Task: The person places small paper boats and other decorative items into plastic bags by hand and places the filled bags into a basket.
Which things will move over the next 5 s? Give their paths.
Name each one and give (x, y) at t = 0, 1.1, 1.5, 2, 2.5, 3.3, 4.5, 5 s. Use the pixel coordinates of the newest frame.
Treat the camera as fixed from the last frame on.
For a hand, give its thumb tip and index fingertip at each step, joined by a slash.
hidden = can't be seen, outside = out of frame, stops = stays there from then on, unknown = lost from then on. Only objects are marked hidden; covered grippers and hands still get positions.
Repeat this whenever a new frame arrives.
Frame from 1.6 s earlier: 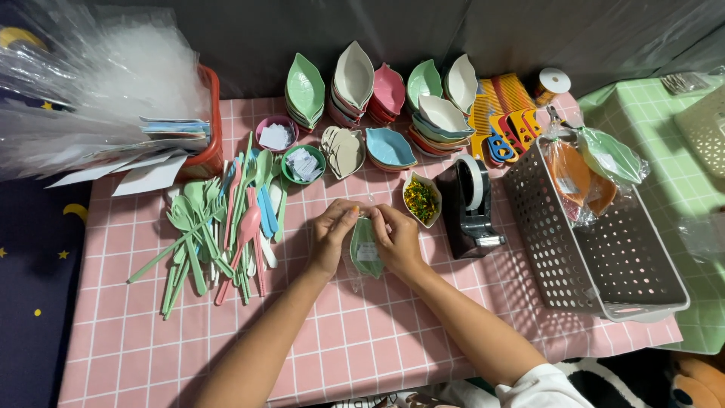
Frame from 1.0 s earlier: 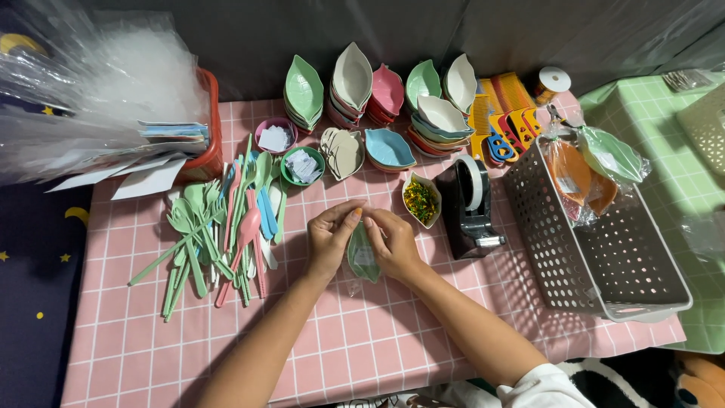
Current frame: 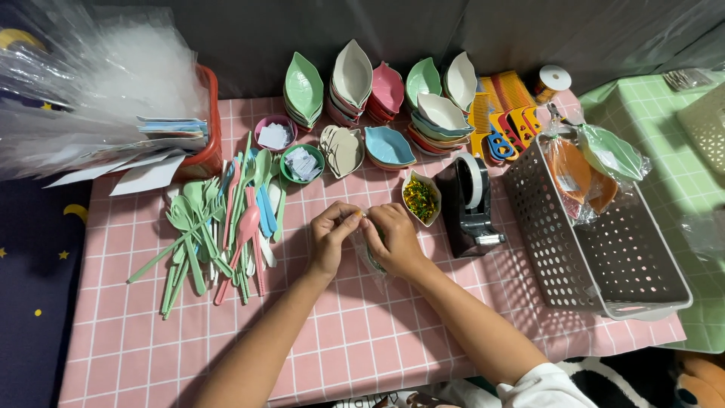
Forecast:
left hand: (358, 211)/(363, 214) (357, 206)/(352, 196) (376, 219)/(380, 219) (370, 219)/(376, 219) (369, 215)/(382, 219) (366, 211)/(380, 212) (357, 207)/(357, 203) (360, 207)/(358, 201)
right hand: (362, 221)/(366, 229) (363, 223)/(363, 227) (373, 212)/(355, 207) (410, 188)/(404, 179) (415, 194)/(410, 186) (417, 185)/(410, 180) (367, 215)/(365, 210) (362, 213)/(366, 206)

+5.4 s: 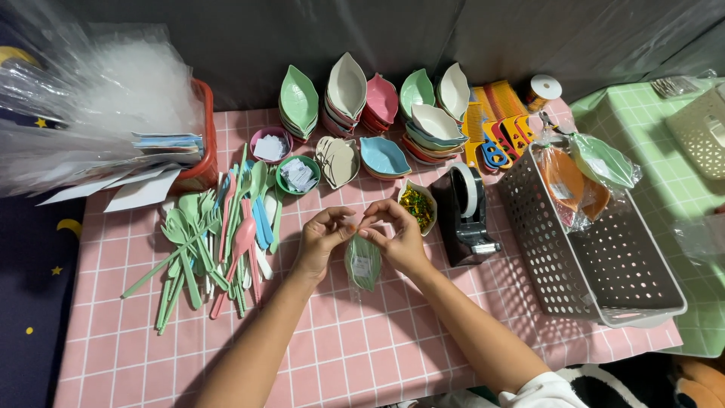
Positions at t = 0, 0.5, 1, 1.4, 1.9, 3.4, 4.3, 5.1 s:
right hand: (356, 231)/(364, 213) (354, 244)/(352, 232) (360, 230)/(362, 223) (360, 228)/(362, 220) (356, 230)/(361, 223) (367, 219)/(370, 213) (365, 217)/(365, 211) (365, 227)/(370, 222)

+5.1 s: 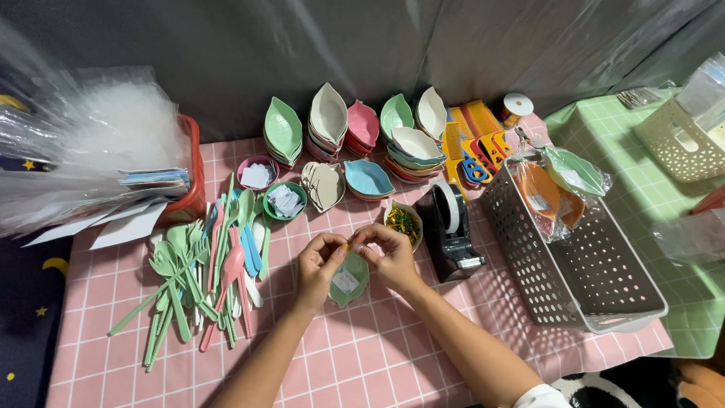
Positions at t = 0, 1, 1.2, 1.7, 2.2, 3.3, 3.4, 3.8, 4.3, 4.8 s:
green leaf-shaped dish in clear plastic bag: (348, 278) (349, 282) (350, 282) (355, 284) (356, 294) (349, 288) (350, 288) (354, 288) (355, 280) (351, 286)
left hand: (345, 246)/(346, 245) (342, 242)/(343, 244) (346, 243)/(345, 243) (352, 252)/(351, 242) (359, 255)/(357, 254) (338, 240)/(337, 244) (334, 240)/(335, 243) (339, 241)/(336, 242) (352, 246)/(344, 238) (352, 245)/(351, 241)
right hand: (350, 247)/(355, 243) (349, 246)/(352, 246) (348, 245)/(353, 244) (352, 242)/(349, 240) (361, 240)/(358, 241) (341, 251)/(345, 229) (342, 251)/(345, 230) (341, 252)/(346, 228) (345, 243)/(348, 234) (351, 237)/(351, 238)

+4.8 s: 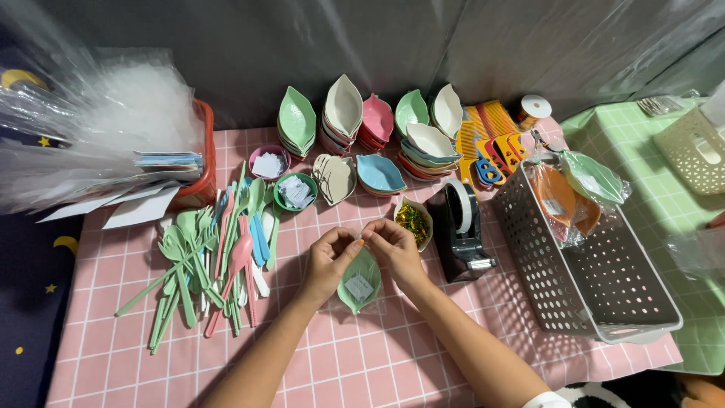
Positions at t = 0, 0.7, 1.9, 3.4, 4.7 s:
left hand: (362, 240)/(361, 236) (356, 238)/(356, 238) (350, 232)/(347, 233) (363, 237)/(363, 231) (354, 237)/(354, 232)
right hand: (362, 231)/(362, 232) (360, 234)/(361, 235) (351, 242)/(352, 227) (362, 230)/(360, 230) (359, 236)/(365, 221)

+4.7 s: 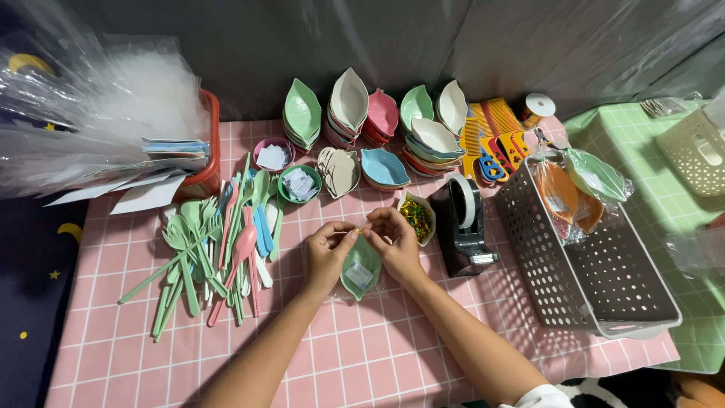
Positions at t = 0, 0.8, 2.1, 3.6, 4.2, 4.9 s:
green leaf-shaped dish in clear plastic bag: (360, 267) (360, 270) (358, 270) (407, 255) (574, 180) (557, 178)
left hand: (357, 231)/(357, 226) (353, 230)/(355, 234) (348, 226)/(345, 228) (343, 227)/(348, 228) (354, 238)/(357, 239) (356, 241)/(358, 240)
right hand: (362, 230)/(369, 215) (359, 235)/(371, 214) (355, 235)/(361, 215) (416, 223)/(421, 210) (587, 148)/(590, 126) (571, 158)/(584, 119)

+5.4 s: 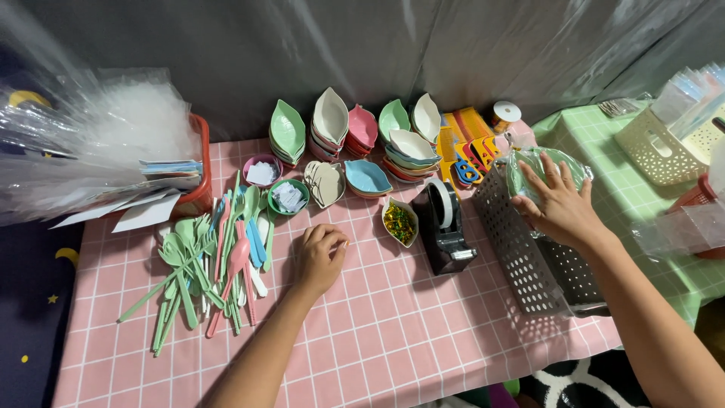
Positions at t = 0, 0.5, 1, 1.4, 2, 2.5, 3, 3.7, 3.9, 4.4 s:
left hand: (343, 245)/(347, 245) (338, 243)/(343, 244) (309, 232)/(312, 218) (309, 234)/(313, 227) (241, 184)/(245, 175) (177, 201)/(175, 194) (194, 129)/(188, 126) (261, 174)/(261, 177) (253, 184)/(252, 186) (272, 135)/(263, 134)
right hand: (515, 198)/(521, 162) (496, 225)/(489, 180) (338, 235)/(330, 226) stops

